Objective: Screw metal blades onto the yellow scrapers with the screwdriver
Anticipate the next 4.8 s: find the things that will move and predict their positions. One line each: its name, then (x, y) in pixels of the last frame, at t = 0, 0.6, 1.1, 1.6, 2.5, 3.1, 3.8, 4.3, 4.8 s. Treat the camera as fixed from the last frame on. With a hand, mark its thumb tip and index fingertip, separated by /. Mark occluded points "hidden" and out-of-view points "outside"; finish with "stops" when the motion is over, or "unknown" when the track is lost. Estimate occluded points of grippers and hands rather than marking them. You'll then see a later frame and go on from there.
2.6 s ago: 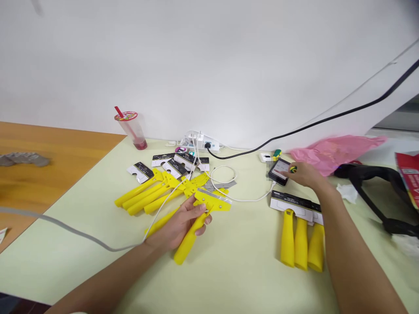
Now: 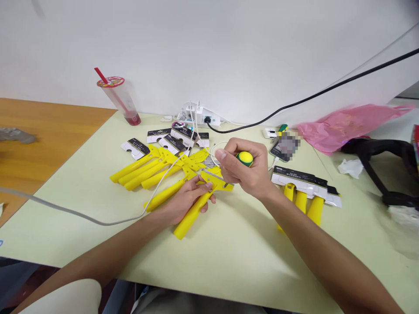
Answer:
green and yellow screwdriver: (241, 160) (236, 162) (222, 153) (220, 157) (226, 158) (236, 165) (236, 160) (243, 166) (249, 161)
yellow scraper: (198, 207) (195, 205) (195, 202) (195, 201) stops
left hand: (217, 184)/(211, 184) (214, 182)/(210, 183) (210, 177)/(204, 176) (210, 178)/(203, 178) (208, 178)/(204, 178) (209, 184)/(201, 177) (203, 175)/(195, 171) (208, 179)/(199, 173) (209, 178)/(201, 175)
right hand: (216, 155)/(232, 168) (209, 156)/(225, 167) (211, 162)/(207, 145) (214, 167)/(200, 150) (218, 169)/(214, 160) (211, 171)/(235, 163) (214, 155)/(233, 159) (219, 158)/(250, 169) (226, 152)/(252, 163)

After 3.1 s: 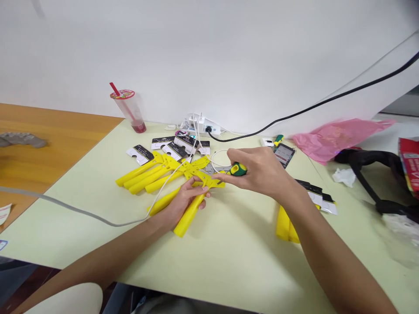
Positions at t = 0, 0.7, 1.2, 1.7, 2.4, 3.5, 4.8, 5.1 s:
green and yellow screwdriver: (236, 170) (236, 165) (242, 171) (247, 166) (235, 165) (226, 164) (322, 111) (290, 104)
yellow scraper: (196, 202) (195, 200) (197, 202) (196, 202) (200, 205) (199, 205) (167, 69) (157, 67)
left hand: (210, 188)/(203, 182) (205, 180)/(198, 176) (210, 183)/(201, 178) (211, 183)/(203, 180) (214, 188)/(208, 183) (215, 190)/(205, 183) (189, 38)/(135, 33) (182, 12)/(151, 17)
right hand: (213, 175)/(234, 169) (216, 160)/(233, 165) (221, 164)/(248, 174) (227, 158)/(250, 169) (217, 159)/(234, 165) (218, 171)/(220, 164) (320, 109)/(311, 115) (291, 102)/(270, 110)

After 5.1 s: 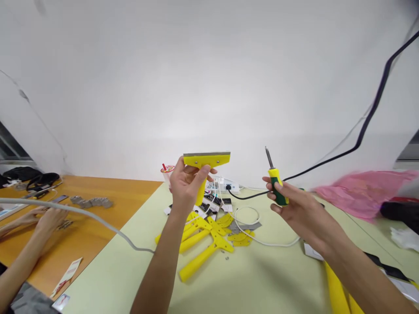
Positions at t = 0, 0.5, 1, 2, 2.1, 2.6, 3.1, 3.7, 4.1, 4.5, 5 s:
green and yellow screwdriver: (276, 181) (222, 192) (221, 196) (235, 185) (237, 184) (271, 185) (290, 178) (274, 177) (266, 185) (262, 190) (271, 186)
yellow scraper: (203, 177) (162, 164) (175, 161) (182, 165) (180, 165) (182, 163) (232, 168) (235, 182) (234, 202) (235, 220) (245, 209)
black and white packaging card: (211, 201) (211, 201) (211, 199) (222, 190) (221, 186) (230, 189) (251, 189) (237, 188) (230, 195) (226, 206) (236, 200)
left hand: (213, 164)/(201, 160) (177, 165)/(184, 161) (186, 166)/(197, 166) (185, 155)/(177, 156) (180, 154)/(173, 155) (174, 152)/(171, 151) (230, 156)/(216, 159) (235, 165)/(226, 163) (236, 189)/(234, 191) (229, 204)/(231, 208) (238, 187)/(232, 200)
right hand: (273, 182)/(267, 182) (219, 200)/(221, 199) (220, 205)/(220, 201) (232, 192)/(233, 193) (234, 189)/(235, 190) (254, 186)/(251, 188) (273, 181)/(273, 185) (259, 178)/(258, 181) (252, 184)/(252, 187) (246, 192)/(248, 195) (253, 184)/(255, 189)

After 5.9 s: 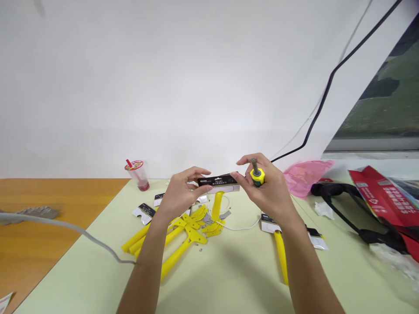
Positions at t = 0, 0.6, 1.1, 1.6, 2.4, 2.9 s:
green and yellow screwdriver: (257, 174) (223, 178) (199, 194) (242, 219) (294, 252) (293, 248)
yellow scraper: (218, 200) (198, 196) (181, 202) (222, 223) (283, 265) (291, 268)
black and white packaging card: (218, 182) (197, 164) (167, 172) (215, 190) (271, 242) (274, 242)
left hand: (214, 186)/(211, 175) (185, 160)/(180, 154) (171, 157)/(176, 157) (206, 175)/(204, 173) (181, 183)/(182, 182) (177, 183)/(178, 180)
right hand: (235, 172)/(247, 182) (203, 185)/(218, 187) (177, 219)/(199, 207) (215, 223)/(235, 228) (276, 252)/(292, 263) (281, 255)/(291, 259)

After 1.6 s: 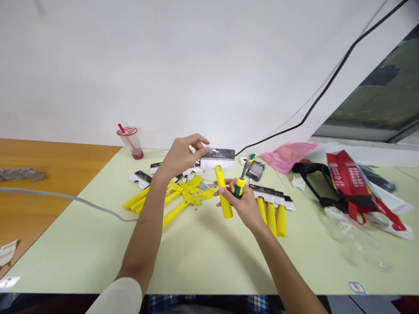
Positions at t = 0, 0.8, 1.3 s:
green and yellow screwdriver: (240, 183) (272, 212) (271, 210)
yellow scraper: (222, 186) (262, 221) (267, 223)
black and white packaging card: (217, 158) (255, 206) (257, 206)
left hand: (209, 144)/(207, 142) (185, 150)/(184, 149) (181, 149)/(181, 147)
right hand: (216, 185)/(232, 191) (258, 212)/(269, 219) (261, 215)/(268, 218)

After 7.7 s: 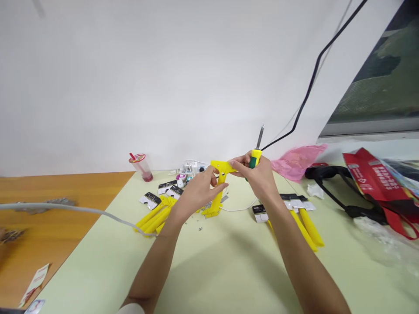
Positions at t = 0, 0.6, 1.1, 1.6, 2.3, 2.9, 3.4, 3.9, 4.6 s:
green and yellow screwdriver: (256, 154) (238, 164) (218, 183) (219, 195) (226, 191) (234, 177) (209, 194) (229, 214) (223, 219)
yellow scraper: (219, 185) (189, 197) (183, 205) (182, 213) (182, 215) (192, 224) (194, 228) (205, 249) (205, 250)
metal blade strip: hidden hidden hidden hidden (221, 200) (208, 176) (215, 202) (221, 220) (207, 218)
left hand: (228, 184)/(220, 181) (189, 181)/(197, 185) (183, 187)/(192, 191) (182, 196)/(191, 197) (182, 197)/(191, 199) (194, 204)/(196, 215) (198, 207)/(200, 207) (214, 220)/(217, 220) (211, 219)/(215, 218)
right hand: (227, 161)/(247, 164) (222, 163)/(224, 176) (210, 187)/(216, 193) (219, 202)/(218, 200) (227, 199)/(228, 198) (216, 179)/(226, 178) (199, 198)/(204, 198) (218, 213)/(223, 216) (214, 219)/(219, 221)

